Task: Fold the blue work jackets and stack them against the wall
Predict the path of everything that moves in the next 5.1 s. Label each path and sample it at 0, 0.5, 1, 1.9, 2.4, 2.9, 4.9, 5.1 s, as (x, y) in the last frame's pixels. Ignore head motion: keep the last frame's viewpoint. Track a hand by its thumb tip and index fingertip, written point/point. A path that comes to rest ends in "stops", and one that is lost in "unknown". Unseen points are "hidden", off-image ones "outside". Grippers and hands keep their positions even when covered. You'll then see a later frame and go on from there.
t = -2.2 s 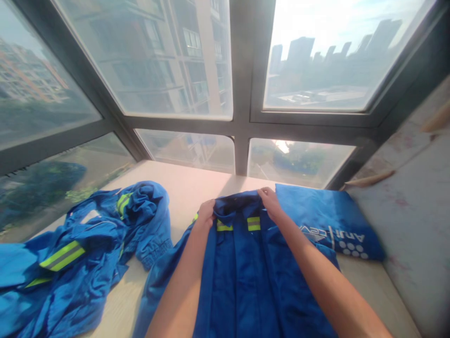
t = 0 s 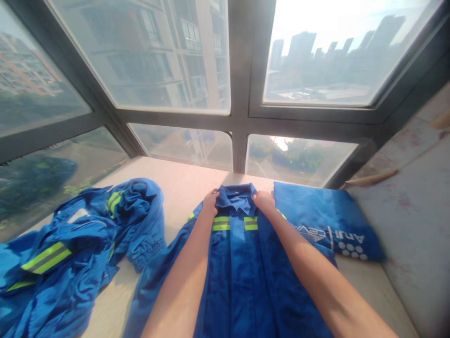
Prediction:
blue work jacket with reflective stripes and white logo: (236, 268) (234, 266) (236, 264) (237, 265) (234, 268) (233, 285) outside outside
left hand: (222, 193)/(220, 188) (221, 194)/(222, 191) (225, 185)/(222, 186) (223, 186)/(221, 185) (242, 255)/(234, 235) outside/(261, 311) outside outside
right hand: (253, 195)/(252, 195) (255, 199)/(252, 196) (255, 200)/(253, 198) (252, 200)/(250, 197) (245, 201)/(248, 196) (319, 285)/(308, 265) (239, 269)/(233, 261) (242, 283)/(234, 263)

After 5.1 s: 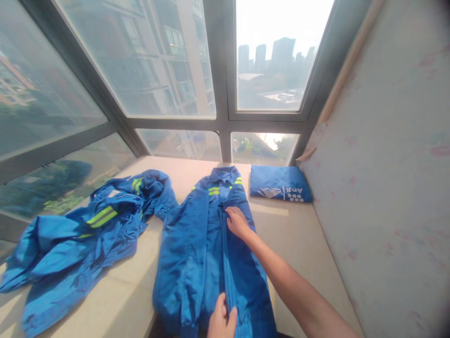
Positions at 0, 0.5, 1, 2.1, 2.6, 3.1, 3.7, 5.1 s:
blue work jacket with reflective stripes and white logo: (214, 249) (219, 253) (224, 253) (226, 250) (233, 251) (234, 247) (234, 246) (231, 236)
left hand: (231, 311)/(226, 296) (174, 296)/(170, 288) (176, 318)/(168, 303) unknown
right hand: (229, 221)/(224, 212) (229, 228)/(226, 217) (236, 229)/(233, 219) (171, 233)/(184, 213) (219, 212)/(217, 204) (222, 222)/(215, 213) (236, 239)/(233, 225) (255, 301)/(250, 278)

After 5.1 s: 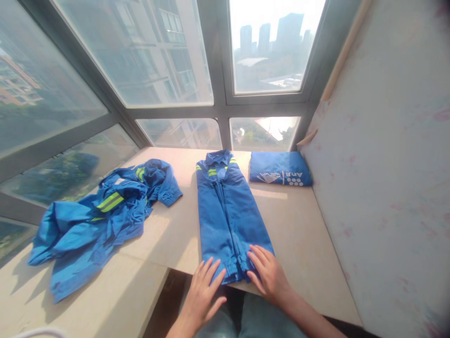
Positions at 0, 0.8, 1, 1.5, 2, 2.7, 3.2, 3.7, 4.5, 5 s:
blue work jacket with reflective stripes and white logo: (229, 216) (231, 228) (233, 227) (227, 217) (226, 209) (226, 211) (233, 219) (229, 220) (234, 220) (234, 220)
left hand: (218, 290)/(227, 270) (234, 250)/(239, 230) (237, 256)/(242, 236) (208, 236)/(213, 234) (202, 214)/(206, 217) (205, 218)/(205, 216) unknown
right hand: (249, 271)/(245, 252) (239, 290)/(234, 282) (243, 289)/(237, 287) (225, 235)/(223, 232) (248, 195)/(248, 188) (251, 206)/(251, 196) (260, 214)/(259, 205) unknown

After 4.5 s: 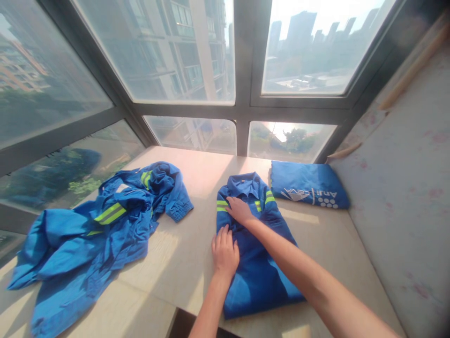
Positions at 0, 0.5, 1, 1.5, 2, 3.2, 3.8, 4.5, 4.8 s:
blue work jacket with reflective stripes and white logo: (257, 246) (257, 246) (254, 246) (249, 241) (252, 261) (257, 266) (257, 266) (256, 260) (256, 262)
left hand: (233, 242)/(232, 230) (228, 220)/(232, 212) (231, 218)/(232, 205) (230, 219)/(232, 208) (225, 235)/(225, 221) (214, 271)/(234, 267) (227, 269)/(240, 260) (241, 268)/(247, 253) (242, 268)/(247, 253)
right hand: (229, 208)/(228, 202) (235, 224)/(235, 222) (242, 221)/(238, 220) (261, 220)/(258, 206) (268, 238)/(265, 223) (298, 276)/(284, 269) (274, 237)/(266, 235) (270, 203)/(274, 206) (272, 202)/(275, 203)

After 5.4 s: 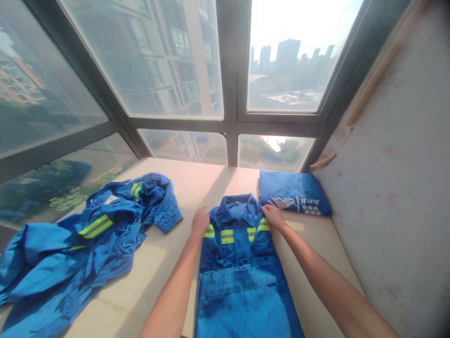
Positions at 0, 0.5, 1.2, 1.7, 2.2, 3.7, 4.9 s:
blue work jacket with reflective stripes and white logo: (240, 269) (240, 268) (235, 265) (237, 267) (237, 273) (234, 225) (242, 287)
left hand: (211, 213)/(212, 209) (219, 212)/(217, 212) (209, 207)/(208, 210) (198, 263)/(207, 252) (190, 293)/(209, 287) (205, 234)/(206, 227) (208, 290)/(208, 283)
right hand: (264, 208)/(261, 212) (263, 208)/(261, 211) (255, 207)/(258, 209) (280, 259)/(268, 250) (279, 278)/(264, 272) (263, 223)/(260, 221) (288, 288)/(285, 275)

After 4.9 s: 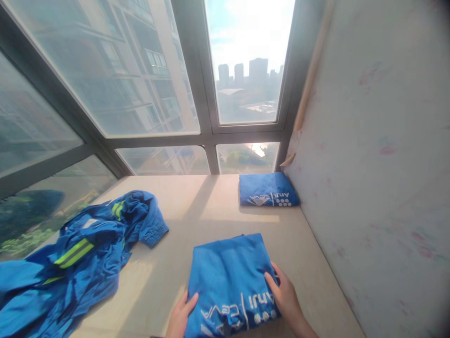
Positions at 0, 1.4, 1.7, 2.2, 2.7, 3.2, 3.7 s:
blue work jacket with reflective stripes and white logo: (231, 284) (268, 189) stops
blue work jacket with reflective stripes and white label: (84, 248) (84, 248) (84, 248) (87, 253) (99, 270) (196, 285) (236, 285)
left hand: (198, 291)/(198, 286) (231, 247)/(229, 233) (232, 251)/(230, 239) (122, 273)/(104, 272) (154, 292)/(154, 289) (265, 323)/(265, 315) outside/(259, 335)
right hand: (268, 273)/(267, 264) (287, 229)/(286, 221) stops

